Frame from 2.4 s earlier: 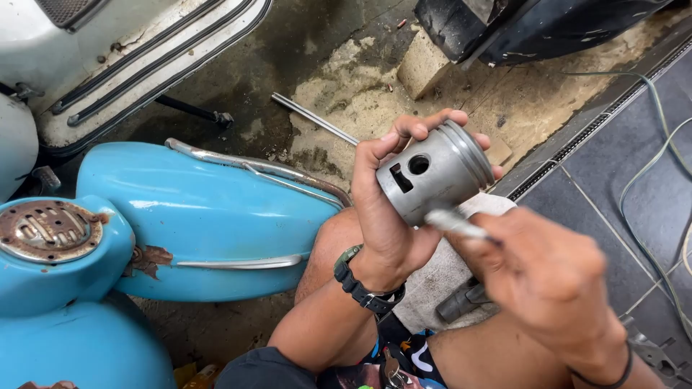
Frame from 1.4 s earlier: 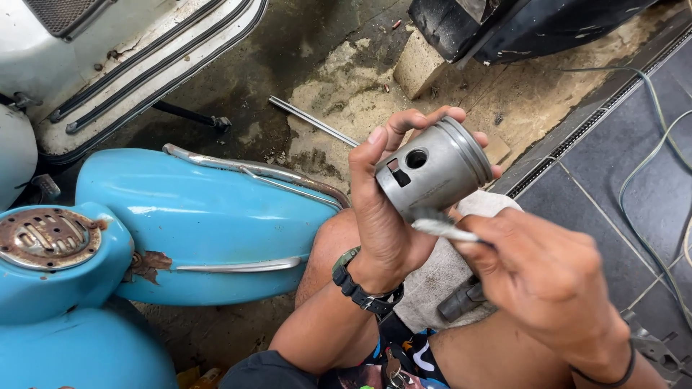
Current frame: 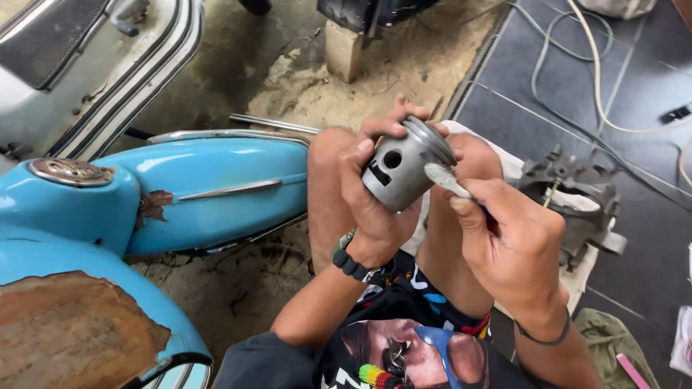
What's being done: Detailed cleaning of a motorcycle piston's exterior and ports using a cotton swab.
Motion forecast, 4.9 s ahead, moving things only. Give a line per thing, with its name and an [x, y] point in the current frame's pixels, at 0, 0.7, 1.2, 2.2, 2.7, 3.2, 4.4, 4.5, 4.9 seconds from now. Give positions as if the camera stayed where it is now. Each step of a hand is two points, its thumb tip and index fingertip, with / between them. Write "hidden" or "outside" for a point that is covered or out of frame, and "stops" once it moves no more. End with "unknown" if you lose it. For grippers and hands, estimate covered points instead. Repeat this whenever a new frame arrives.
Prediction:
gray metal piston: [407, 164] [453, 230] [468, 236] [520, 266] [504, 242] [502, 234] [499, 242] [504, 244] [492, 243]
white-headed toothbrush with dark handle: [469, 198] [497, 289] [521, 290] [552, 322] [526, 292] [524, 282] [510, 294] [519, 295] [503, 298]
left hand: [366, 146]/[402, 136] [409, 197]/[454, 201] [430, 201]/[470, 205] [483, 227]/[525, 236] [472, 208]/[508, 216] [487, 233]/[507, 194] [484, 245]/[504, 209] [490, 246]/[510, 212] [474, 245]/[492, 212]
right hand: [459, 195]/[458, 189] [482, 282]/[485, 274] [507, 282]/[516, 274] [537, 309]/[549, 301] [514, 289]/[521, 288] [512, 280]/[518, 268] [497, 294]/[506, 299] [506, 294]/[517, 293] [500, 295]/[500, 298]

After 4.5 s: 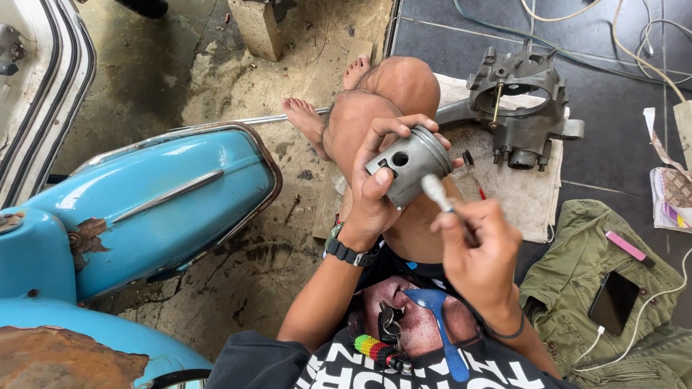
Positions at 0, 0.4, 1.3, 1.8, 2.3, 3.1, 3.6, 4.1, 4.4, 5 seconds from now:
gray metal piston: [410, 166] [404, 170] [405, 172] [399, 169] [395, 176] stops
white-headed toothbrush with dark handle: [451, 211] [438, 219] [429, 226] [419, 229] [418, 233] [427, 233] [428, 230] [434, 222] [419, 233] [422, 231]
left hand: [394, 172]/[407, 134] [384, 177]/[398, 141] [378, 171]/[394, 146] [375, 174]/[388, 147] [370, 178]/[387, 152] [380, 185]/[395, 157] [374, 182]/[391, 156] [380, 183]/[391, 152] stops
right hand: [439, 214]/[450, 210] [433, 217]/[437, 220] [423, 227]/[428, 224] [415, 229]/[420, 228] [409, 233]/[416, 231] [420, 234]/[425, 233] [421, 231]/[428, 231] [430, 223]/[434, 224] [417, 235]/[421, 235] [416, 232]/[423, 233]

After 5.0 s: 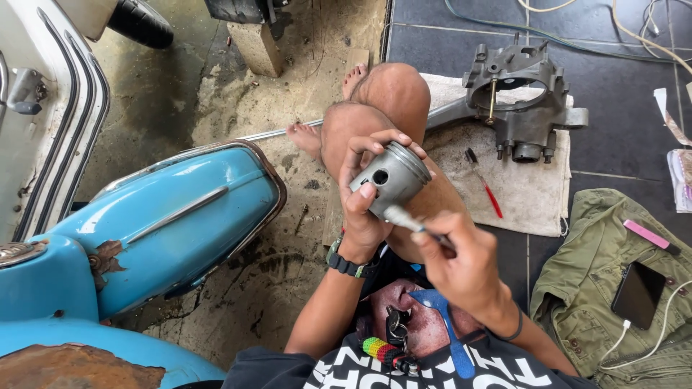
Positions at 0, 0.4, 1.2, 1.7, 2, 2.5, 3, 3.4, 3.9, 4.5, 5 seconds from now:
white-headed toothbrush with dark handle: [422, 229] [440, 214] [440, 216] [449, 211] [450, 207] [446, 210] [444, 217] [428, 228] [438, 221] [425, 230] [425, 234]
left hand: [371, 186]/[379, 152] [379, 189]/[386, 155] [369, 184]/[382, 153] [377, 183]/[388, 152] [373, 182]/[386, 150] [377, 180]/[388, 153] [388, 184]/[396, 154] [379, 185]/[387, 159] [384, 185]/[392, 160] [383, 186]/[391, 161] [376, 186]/[385, 165]
right hand: [416, 230]/[423, 230] [436, 217]/[440, 216] [435, 219]/[439, 219] [446, 212]/[447, 214] [445, 209]/[448, 211] [442, 213]/[446, 210] [435, 222]/[442, 221] [419, 233]/[432, 233] [428, 227]/[437, 227] [420, 237]/[431, 236] [416, 241]/[428, 241]

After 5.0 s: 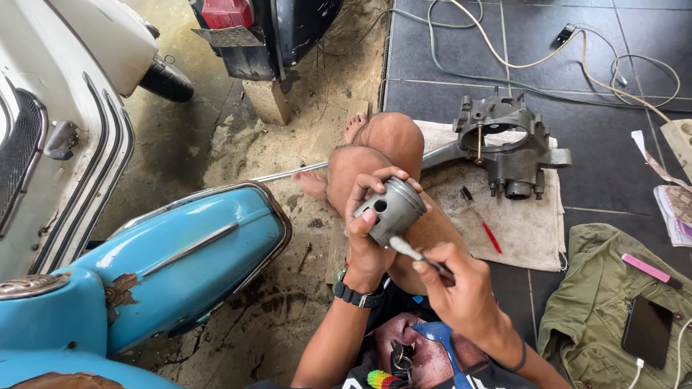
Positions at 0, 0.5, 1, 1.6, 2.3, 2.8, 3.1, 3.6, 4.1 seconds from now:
white-headed toothbrush with dark handle: [422, 258] [426, 254] [441, 240] [432, 251] [437, 247] [421, 257] [435, 246] [434, 251] [422, 256]
right hand: [414, 265]/[425, 265] [418, 260]/[428, 261] [432, 246]/[438, 244] [423, 257]/[432, 258] [431, 251]/[437, 253] [414, 263]/[425, 262] [427, 253]/[436, 254] [425, 258]/[432, 259] [416, 264]/[425, 263]

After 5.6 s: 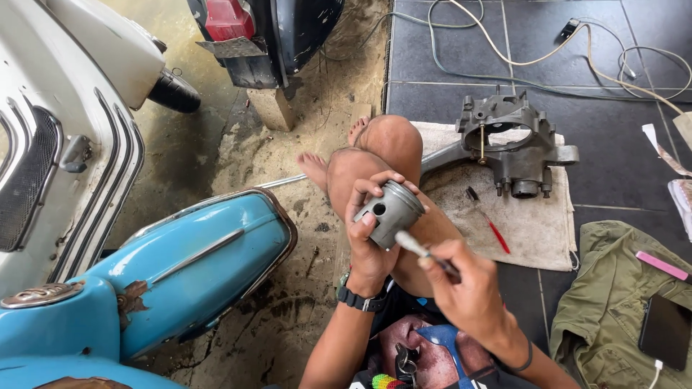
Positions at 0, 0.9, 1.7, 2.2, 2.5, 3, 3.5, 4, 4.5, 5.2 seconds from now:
white-headed toothbrush with dark handle: [427, 254] [420, 261] [415, 262] [427, 252] [425, 253] [438, 241] [429, 248] [419, 257] [427, 252] [429, 249]
right hand: [418, 260]/[430, 261] [414, 268]/[423, 266] [411, 269]/[421, 268] [419, 257]/[430, 258] [419, 260]/[431, 261] [429, 248]/[437, 248] [421, 254]/[430, 254] [415, 263]/[425, 262] [419, 259]/[430, 260] [422, 255]/[430, 254]

